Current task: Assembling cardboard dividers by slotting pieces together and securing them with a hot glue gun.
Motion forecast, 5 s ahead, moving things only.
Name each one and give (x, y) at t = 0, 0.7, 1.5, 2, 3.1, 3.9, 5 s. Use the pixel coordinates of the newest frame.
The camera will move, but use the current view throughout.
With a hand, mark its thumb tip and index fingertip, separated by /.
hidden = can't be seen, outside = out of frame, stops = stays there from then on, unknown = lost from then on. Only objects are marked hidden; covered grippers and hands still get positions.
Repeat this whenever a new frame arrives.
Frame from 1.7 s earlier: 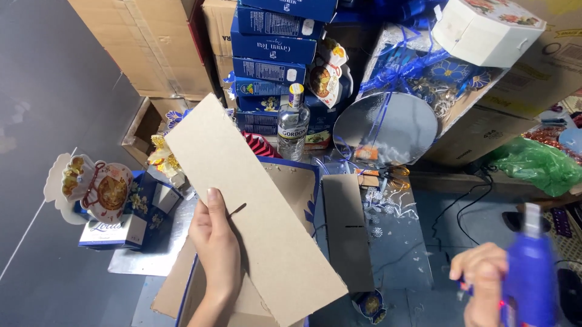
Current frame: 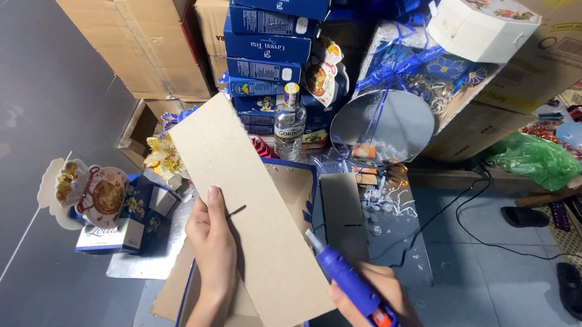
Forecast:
slotted cardboard strip: (252, 213) (189, 204) (251, 224) (236, 217) (308, 247) (291, 236) (314, 250)
blue hot glue gun: (353, 283) (453, 298) (365, 296) (463, 278) (440, 248) (548, 260) (457, 254)
left hand: (213, 190)/(230, 189) (154, 189)/(169, 207) (207, 201)/(224, 187) (189, 192)/(208, 186) (286, 222)/(304, 225) (264, 230)/(279, 235) (286, 247)/(294, 259)
right hand: (327, 291)/(332, 289) (420, 289)/(407, 312) (334, 299)/(341, 282) (416, 292)/(416, 299) (416, 239)/(388, 223) (488, 245)/(463, 263) (414, 244)/(408, 250)

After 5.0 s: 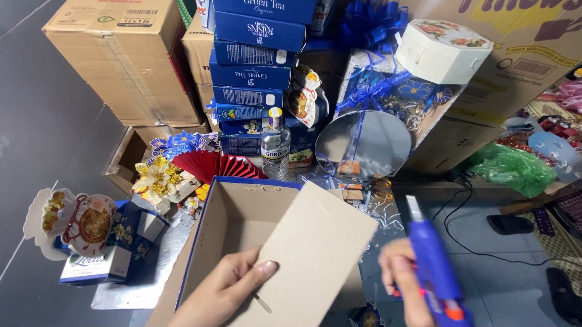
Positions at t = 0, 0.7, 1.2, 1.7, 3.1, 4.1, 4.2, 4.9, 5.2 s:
slotted cardboard strip: (300, 268) (315, 287) (265, 276) (305, 279) (248, 276) (184, 278) (187, 277) (208, 275) (175, 266)
slotted cardboard strip: (352, 289) (352, 289) (352, 289) (352, 289) (352, 289) (352, 289) (352, 289) (338, 241) (339, 240)
blue hot glue gun: (433, 263) (411, 282) (427, 269) (384, 269) (547, 309) (388, 221) (386, 220) (388, 225) (388, 225)
left hand: (273, 266)/(281, 278) (287, 287)/(293, 298) (242, 264)/(259, 267) (275, 266)/(291, 270) (229, 261)/(217, 281) (168, 273)/(174, 267) (169, 270)/(175, 264) (193, 271)/(196, 257) (150, 268)/(156, 256)
right hand: (393, 256)/(389, 263) (374, 282)/(404, 270) (379, 266)/(378, 262) (363, 253)/(362, 261) (520, 303)/(536, 292) (390, 235)/(394, 220) (387, 232)/(395, 217) (341, 256)/(352, 269) (352, 260)/(355, 271)

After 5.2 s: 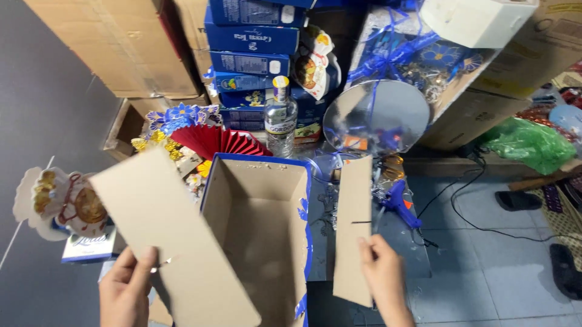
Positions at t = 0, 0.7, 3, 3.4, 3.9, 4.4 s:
slotted cardboard strip: (177, 250) (113, 306) hidden (283, 292) (223, 232) (173, 202)
slotted cardboard strip: (355, 229) (219, 233) hidden (307, 195) (363, 203) (441, 192)
open blue-edged cardboard box: (259, 238) (259, 238) (210, 305) outside stops
left hand: (151, 252)/(157, 240) (106, 285)/(104, 293) unknown
right hand: (362, 243)/(365, 254) (271, 269)/(279, 227) (322, 239)/(339, 236) (334, 224)/(326, 213) (386, 202)/(384, 193) (466, 232)/(473, 227)

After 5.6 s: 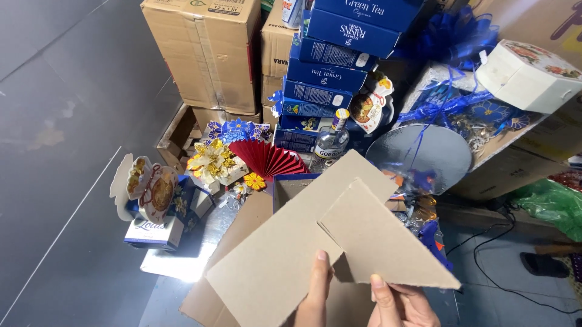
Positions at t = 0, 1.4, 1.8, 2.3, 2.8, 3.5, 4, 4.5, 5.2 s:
slotted cardboard strip: (296, 236) (294, 238) (314, 277) (342, 259) (331, 254) (337, 261) (273, 250) (240, 263) (284, 251)
slotted cardboard strip: (373, 236) (367, 238) (395, 236) (398, 261) (320, 208) (317, 218) (257, 227) (226, 256) (259, 247)
blue hot glue gun: (431, 241) (431, 241) (431, 241) (431, 241) (431, 241) (431, 241) (437, 238) (436, 236) (557, 257)
left hand: (320, 250)/(318, 249) (315, 254)/(323, 270) (391, 287)/(387, 280) (346, 284)/(348, 240) (299, 260)/(282, 236) (311, 248)/(320, 227) (250, 243)/(265, 262) (221, 261)/(234, 286) unknown
right hand: (376, 277)/(384, 277) (364, 276)/(372, 278) (380, 274)/(387, 283) (355, 291)/(369, 269) (382, 278)/(389, 242) (378, 272)/(372, 254) (450, 238)/(452, 225) (439, 248)/(447, 237) outside/(547, 258)

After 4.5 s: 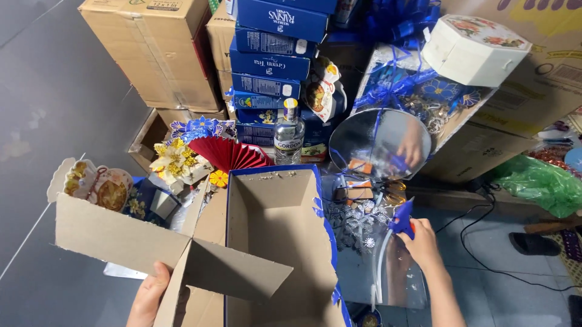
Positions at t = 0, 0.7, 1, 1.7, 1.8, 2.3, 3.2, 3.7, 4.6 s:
slotted cardboard strip: (184, 259) (219, 244) (237, 236) (221, 248) (223, 248) (228, 250) (226, 248) (215, 243) (234, 244)
slotted cardboard strip: (168, 253) (195, 240) (208, 234) (199, 250) (201, 250) (206, 251) (207, 247) (197, 241) (213, 247)
blue hot glue gun: (402, 220) (488, 230) (381, 236) (354, 231) (357, 230) (361, 233) (370, 240) (381, 256) (337, 292)
right hand: (399, 232)/(408, 220) (514, 226)/(468, 231) (415, 238)/(355, 249) (381, 225)/(373, 203) (396, 231)/(382, 198) (398, 235)/(407, 195) (417, 242)/(439, 204) (375, 249)/(350, 267) (344, 299)/(348, 296)

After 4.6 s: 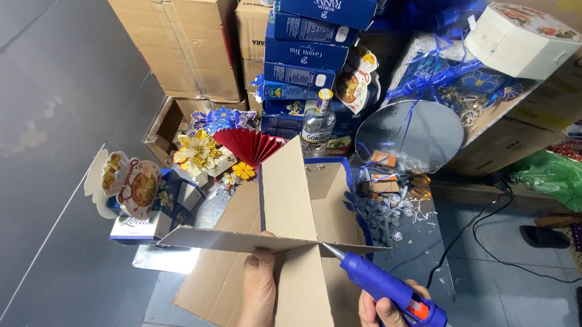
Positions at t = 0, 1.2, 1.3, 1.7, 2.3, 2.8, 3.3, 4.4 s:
slotted cardboard strip: (296, 241) (300, 217) (307, 213) (276, 190) stops
slotted cardboard strip: (268, 243) (322, 254) (322, 254) (293, 233) stops
blue hot glue gun: (391, 289) (417, 240) (410, 240) (362, 238) (372, 230) (377, 232) (378, 234) (373, 231)
left hand: (259, 245)/(281, 251) (293, 234)/(292, 214) (295, 239)/(292, 219) (362, 264)/(358, 229) (383, 245)/(382, 236) (393, 249)/(390, 242) (398, 254)/(389, 254) (388, 250)/(387, 247)
right hand: (402, 296)/(403, 293) (441, 224)/(398, 225) (442, 222)/(398, 231) (403, 243)/(382, 238) (422, 256)/(424, 249) (421, 264)/(426, 256) (423, 266)/(407, 277) (414, 259)/(419, 258)

